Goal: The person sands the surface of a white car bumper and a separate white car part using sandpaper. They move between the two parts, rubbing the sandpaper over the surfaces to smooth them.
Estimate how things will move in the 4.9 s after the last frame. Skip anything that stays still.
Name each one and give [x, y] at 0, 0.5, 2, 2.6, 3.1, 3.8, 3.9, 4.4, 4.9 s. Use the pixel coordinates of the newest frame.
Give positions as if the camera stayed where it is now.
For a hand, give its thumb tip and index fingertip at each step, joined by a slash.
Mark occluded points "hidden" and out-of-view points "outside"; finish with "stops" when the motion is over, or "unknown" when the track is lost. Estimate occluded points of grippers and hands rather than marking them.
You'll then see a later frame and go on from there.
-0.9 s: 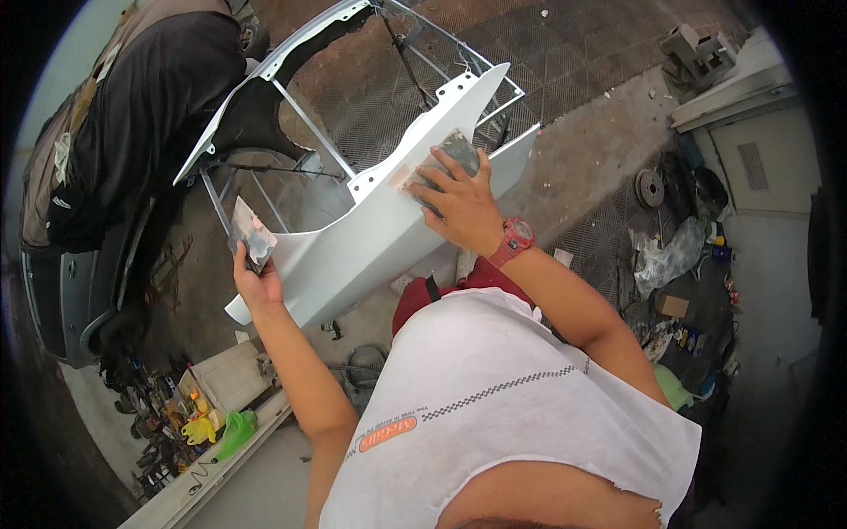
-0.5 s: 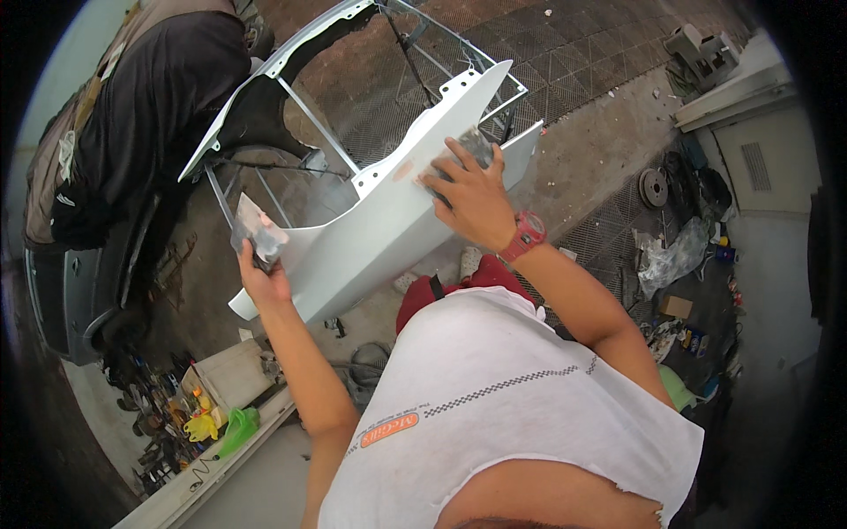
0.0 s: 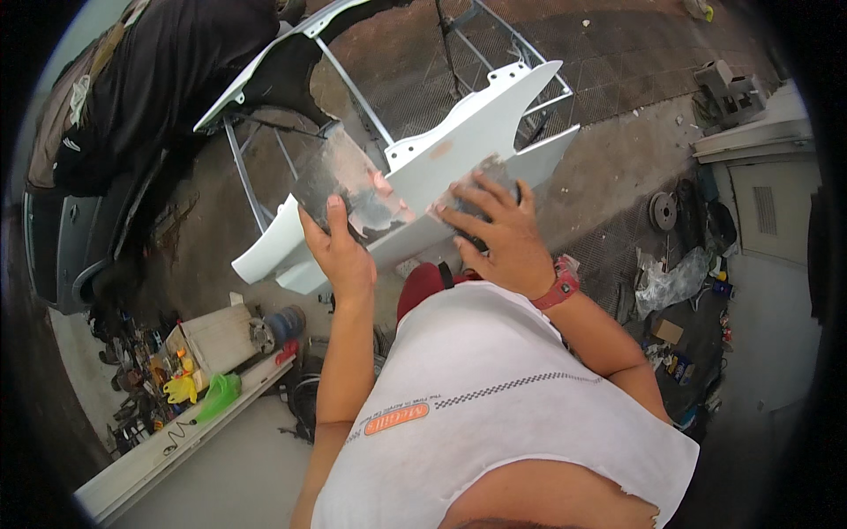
metal mixing plate with pink filler: [351, 188] [310, 217] [321, 223] [317, 230] [318, 233] [367, 219] [366, 218] [333, 218] [224, 236]
dark metal filler spreader: [476, 202] [488, 161] [475, 148] [481, 152] [508, 145] [442, 253] [437, 247] [424, 237] [399, 247]
left hand: [329, 196]/[317, 176] [292, 224]/[279, 204] [300, 230]/[296, 212] [298, 239]/[292, 221] [300, 240]/[292, 222] [350, 231]/[337, 213] [349, 225]/[339, 205] [320, 231]/[302, 210] [209, 243]/[212, 228]
right hand: [465, 240]/[443, 208] [467, 194]/[451, 166] [457, 185]/[441, 161] [461, 183]/[447, 159] [486, 172]/[474, 146] [452, 282]/[423, 250] [441, 278]/[419, 249] [418, 276]/[390, 251] [385, 273]/[375, 242]

